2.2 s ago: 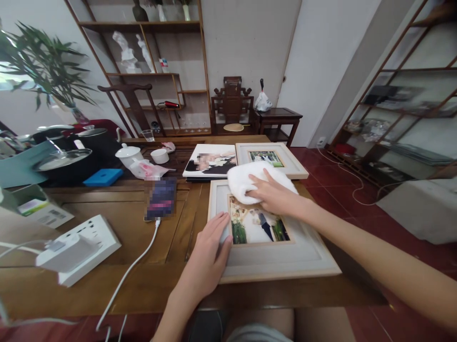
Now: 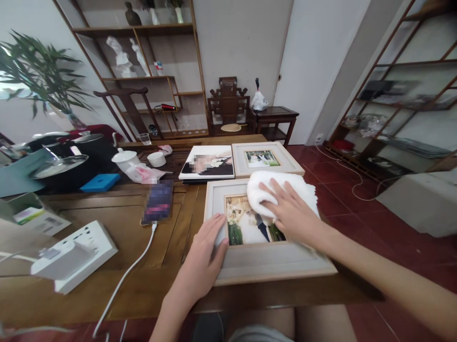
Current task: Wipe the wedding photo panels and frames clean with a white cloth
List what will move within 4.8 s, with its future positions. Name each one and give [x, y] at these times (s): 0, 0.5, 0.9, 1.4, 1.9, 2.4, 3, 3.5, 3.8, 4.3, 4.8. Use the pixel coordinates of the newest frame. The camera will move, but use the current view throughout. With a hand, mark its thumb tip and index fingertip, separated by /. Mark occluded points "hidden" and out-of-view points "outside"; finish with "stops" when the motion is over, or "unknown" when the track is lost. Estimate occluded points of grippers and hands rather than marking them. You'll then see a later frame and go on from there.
white cloth: [280, 194] [277, 223] [278, 235] [263, 184] [279, 254] [253, 180] [265, 247] [239, 187] [251, 238] [293, 208] [237, 196]
left hand: [225, 240]/[228, 218] [225, 239]/[226, 217] [225, 239]/[227, 218] [224, 239]/[226, 218] [224, 240]/[226, 219] [225, 240]/[226, 218] [221, 236]/[226, 218] [219, 234]/[213, 205] [217, 239]/[207, 206] [229, 242]/[233, 223] [212, 232]/[205, 204]
right hand: [278, 217]/[258, 203] [283, 259]/[256, 253] [282, 274]/[252, 262] [261, 208]/[244, 200] [289, 306]/[252, 290] [253, 202]/[236, 197] [280, 295]/[244, 284] [232, 213]/[220, 204] [257, 275]/[233, 274] [311, 251]/[285, 248] [241, 222]/[218, 218]

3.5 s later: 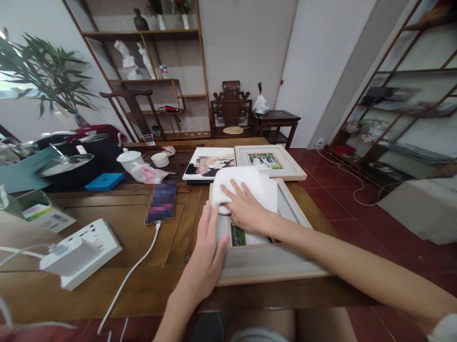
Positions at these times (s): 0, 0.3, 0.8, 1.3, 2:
white cloth: [243, 188] [255, 238] [297, 210] [242, 197] [298, 198]
left hand: [225, 234]/[218, 205] [222, 238]/[213, 206] [233, 242]/[237, 224] [217, 231]/[211, 204] [214, 222]/[199, 205]
right hand: [236, 214]/[224, 205] [261, 275]/[238, 274] [314, 253]/[289, 249] [245, 223]/[222, 218] [313, 227]/[285, 217]

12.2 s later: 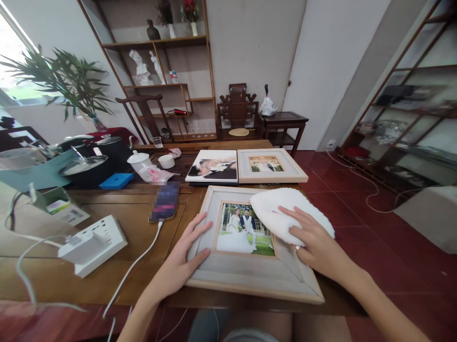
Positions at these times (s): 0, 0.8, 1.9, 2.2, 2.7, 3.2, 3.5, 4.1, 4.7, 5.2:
white cloth: [288, 213] [274, 184] [274, 184] [277, 206] [271, 224] [259, 193] [270, 246] [277, 192] [271, 250] [265, 189]
left hand: [210, 247]/[214, 224] [207, 241]/[222, 224] [213, 244]/[223, 224] [212, 242]/[222, 224] [212, 243]/[225, 226] [212, 241]/[225, 225] [211, 240]/[223, 222] unknown
right hand: [304, 244]/[290, 246] [287, 206]/[277, 207] [275, 202]/[260, 191] [273, 231]/[253, 221] [277, 260]/[255, 244] [268, 215]/[245, 212] [286, 269]/[274, 257] [279, 211]/[262, 202] [292, 300]/[253, 284] [266, 211]/[246, 202]

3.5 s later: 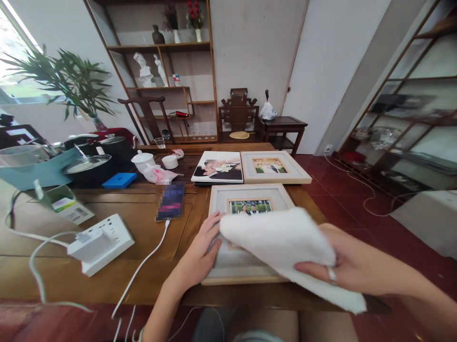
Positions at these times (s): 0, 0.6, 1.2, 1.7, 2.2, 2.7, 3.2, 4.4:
white cloth: [282, 242] [284, 192] [282, 247] [271, 189] [277, 248] [268, 190] [281, 261] [273, 244]
right hand: [299, 265]/[287, 253] [286, 210]/[268, 202] [305, 295]/[266, 280] [273, 211]/[253, 202] [303, 297]/[254, 277] [266, 210]/[247, 200] [315, 309]/[263, 303] [286, 282]/[250, 265]

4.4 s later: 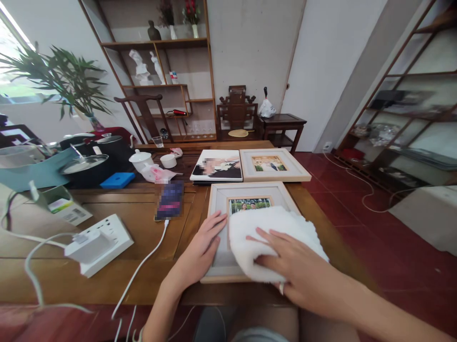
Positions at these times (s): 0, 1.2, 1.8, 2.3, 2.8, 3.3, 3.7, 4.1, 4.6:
white cloth: [273, 242] [273, 215] [264, 223] [276, 204] [252, 232] [298, 215] [245, 177] [259, 187] [291, 176]
left hand: [221, 236]/[234, 220] [220, 235]/[232, 220] [218, 235]/[230, 219] [221, 234]/[228, 216] [218, 232]/[218, 206] [226, 240]/[231, 218] [227, 240]/[232, 220] [227, 240]/[233, 219] [217, 230]/[225, 217]
right hand: [285, 280]/[250, 263] [272, 243]/[250, 228] [268, 257]/[242, 248] [267, 220]/[247, 206] [253, 271]/[232, 261] [317, 233]/[301, 229] [259, 196]/[241, 196] [270, 203]/[250, 207] [306, 194]/[285, 191]

